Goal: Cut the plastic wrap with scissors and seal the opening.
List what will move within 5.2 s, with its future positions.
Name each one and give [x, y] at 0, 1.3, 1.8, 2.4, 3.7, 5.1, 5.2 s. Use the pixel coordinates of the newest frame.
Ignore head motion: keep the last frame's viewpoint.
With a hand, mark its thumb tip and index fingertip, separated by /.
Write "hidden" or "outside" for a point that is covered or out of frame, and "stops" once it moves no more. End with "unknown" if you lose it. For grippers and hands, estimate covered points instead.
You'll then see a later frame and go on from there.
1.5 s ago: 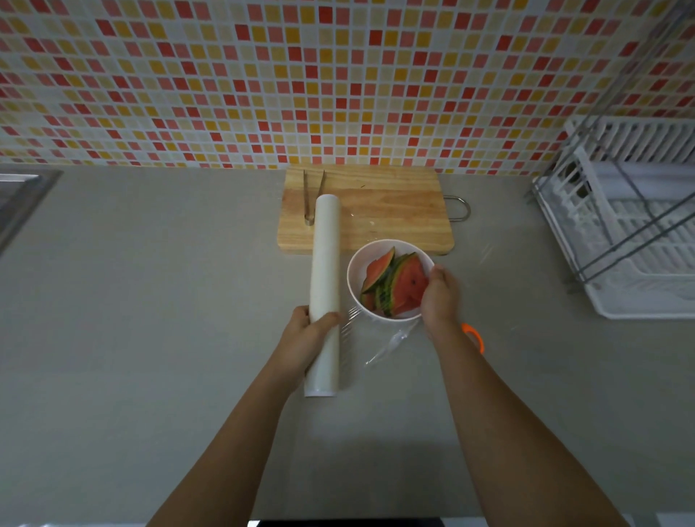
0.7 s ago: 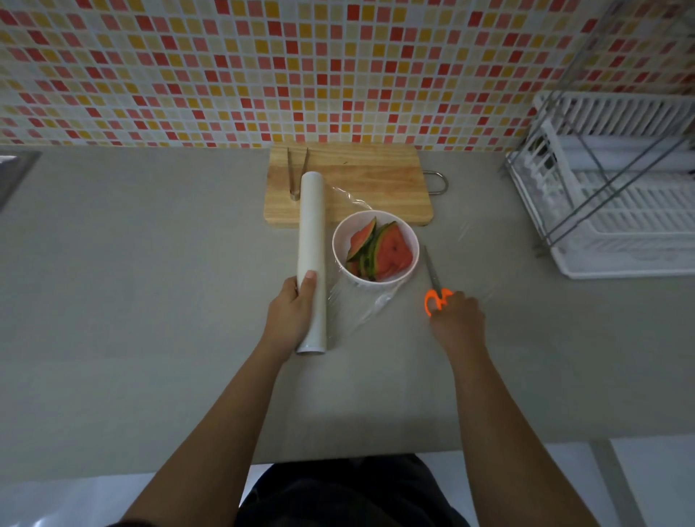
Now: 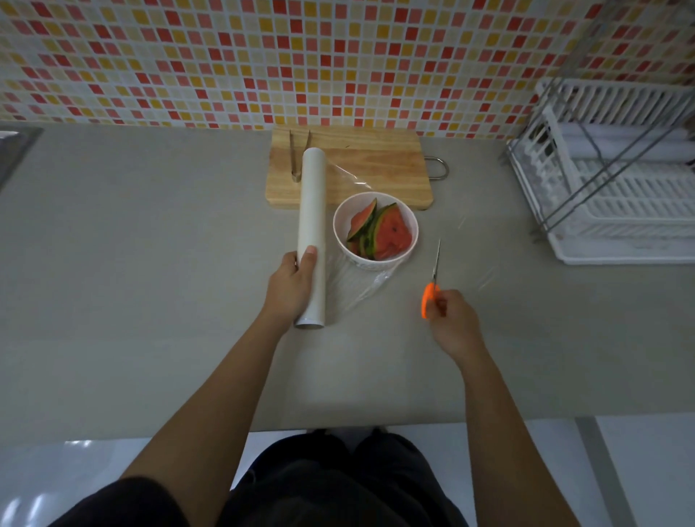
roll of plastic wrap: [313, 237] [313, 230] [312, 231] [312, 231] [308, 239] [248, 255] [241, 260]
orange-handled scissors: [432, 281] [340, 332] [335, 323] [329, 308] [327, 246] [303, 203] [302, 200]
left hand: [309, 248]/[309, 262] [309, 244]/[310, 263] [307, 243]/[308, 263] [304, 241]/[307, 263] [294, 245]/[302, 259] [221, 254]/[238, 267] [212, 259]/[231, 273]
right hand: [430, 286]/[429, 306] [326, 332]/[333, 353] [318, 324]/[324, 339] [313, 312]/[315, 327] [312, 242]/[310, 263] [286, 190]/[286, 213] [287, 187]/[284, 209]

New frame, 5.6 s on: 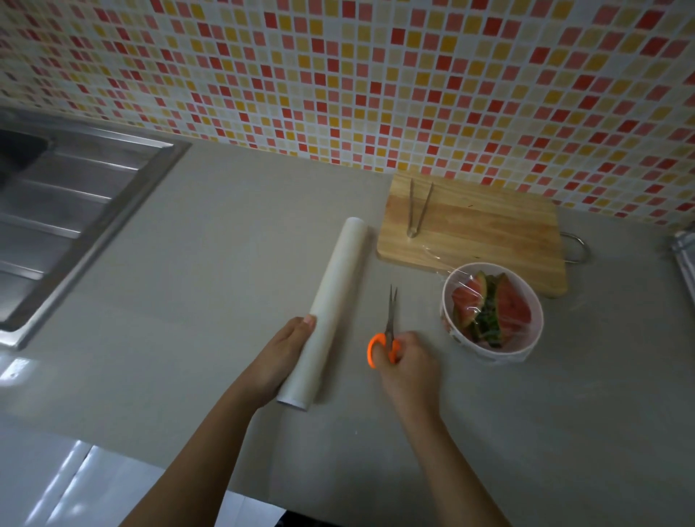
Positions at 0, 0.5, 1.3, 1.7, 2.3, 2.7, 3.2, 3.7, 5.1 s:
orange-handled scissors: [389, 331] [384, 346] [365, 369] [370, 363] stops
white bowl of watermelon slices: [492, 310] [492, 310] [492, 310] [492, 310] [488, 339] stops
left hand: [312, 317]/[322, 335] [316, 331]/[317, 345] [308, 332]/[315, 339] [352, 310]/[363, 317] [426, 286]/[447, 309] [447, 298]/[460, 323] [423, 274]/[427, 294] [447, 268]/[445, 295] [451, 280]/[445, 305]
right hand: [379, 342]/[390, 358] [380, 358]/[388, 352] [373, 364]/[390, 352] [589, 302]/[560, 311] [581, 356]/[523, 375] [544, 290]/[514, 317] [547, 285]/[522, 310] [527, 290]/[526, 301] [535, 278]/[518, 287]

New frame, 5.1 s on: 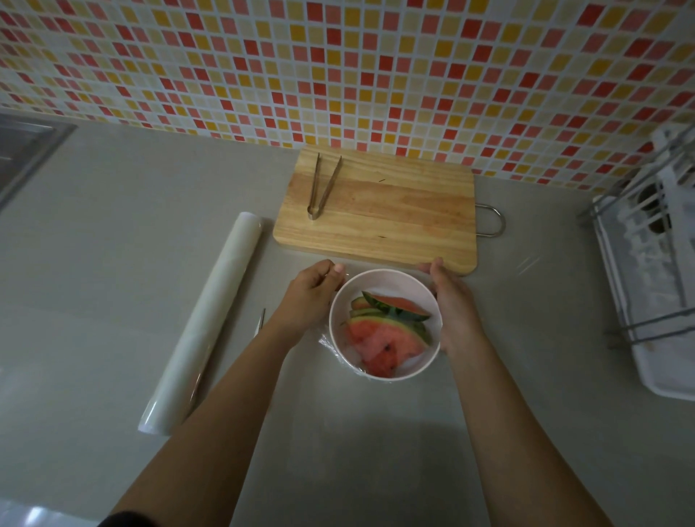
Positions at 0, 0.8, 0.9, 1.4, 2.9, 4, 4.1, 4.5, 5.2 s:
left hand: [341, 265]/[337, 292] [353, 291]/[365, 280] [352, 293]/[362, 279] [351, 291]/[359, 278] [348, 299]/[356, 280] [351, 276]/[363, 299] [359, 280]/[364, 290] [346, 278]/[356, 289] [332, 267]/[362, 286]
right hand: [433, 256]/[414, 267] [427, 282]/[419, 280] [430, 283]/[422, 277] [511, 316]/[501, 311] [480, 293]/[424, 322] [451, 270]/[410, 286] [444, 263]/[396, 286] [425, 264]/[390, 279] [424, 268]/[389, 279]

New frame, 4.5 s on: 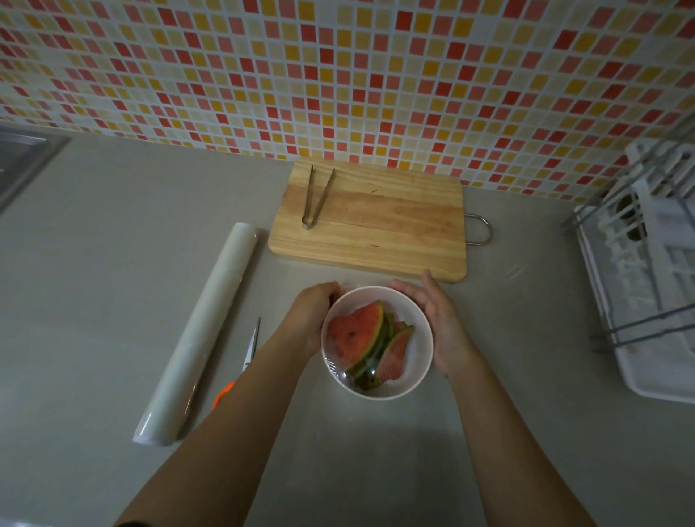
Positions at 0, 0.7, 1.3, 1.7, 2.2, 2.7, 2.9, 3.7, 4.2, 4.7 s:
left hand: [340, 287]/[350, 297] [327, 276]/[356, 294] [327, 283]/[349, 294] [324, 276]/[345, 292] [329, 281]/[347, 293] [339, 289]/[341, 280] [332, 305]/[336, 288] [344, 289]/[358, 283] [334, 273]/[365, 277] [341, 270]/[371, 293]
right hand: [416, 272]/[383, 287] [416, 276]/[382, 287] [414, 282]/[385, 285] [417, 282]/[391, 277] [439, 281]/[393, 278] [440, 276]/[402, 296] [448, 278]/[412, 306] [415, 285]/[389, 283] [420, 280]/[384, 276] [417, 272]/[377, 300]

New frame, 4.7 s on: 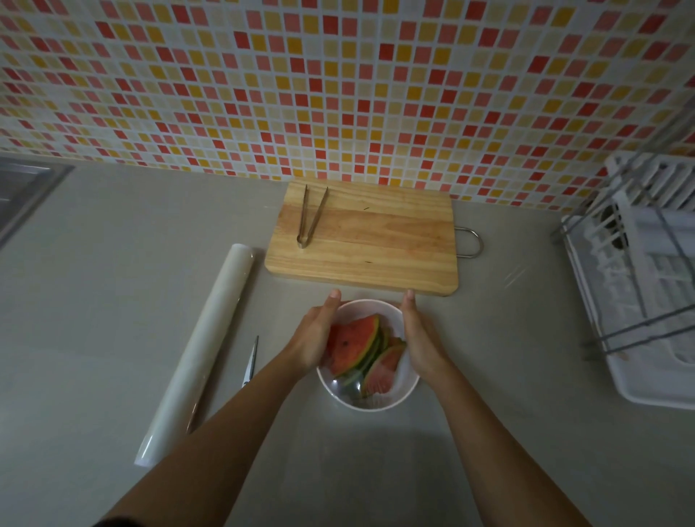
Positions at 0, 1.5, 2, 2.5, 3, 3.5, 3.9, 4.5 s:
left hand: [335, 288]/[365, 308] [276, 300]/[306, 298] [263, 338]/[276, 318] [303, 325]/[320, 306] [296, 315]/[330, 320] [283, 317]/[295, 319] [343, 348]/[325, 306] [331, 340]/[316, 332]
right hand: [408, 288]/[371, 316] [410, 285]/[386, 302] [436, 312]/[423, 305] [411, 316]/[401, 297] [419, 317]/[391, 312] [439, 314]/[415, 311] [377, 342]/[387, 301] [372, 342]/[386, 301]

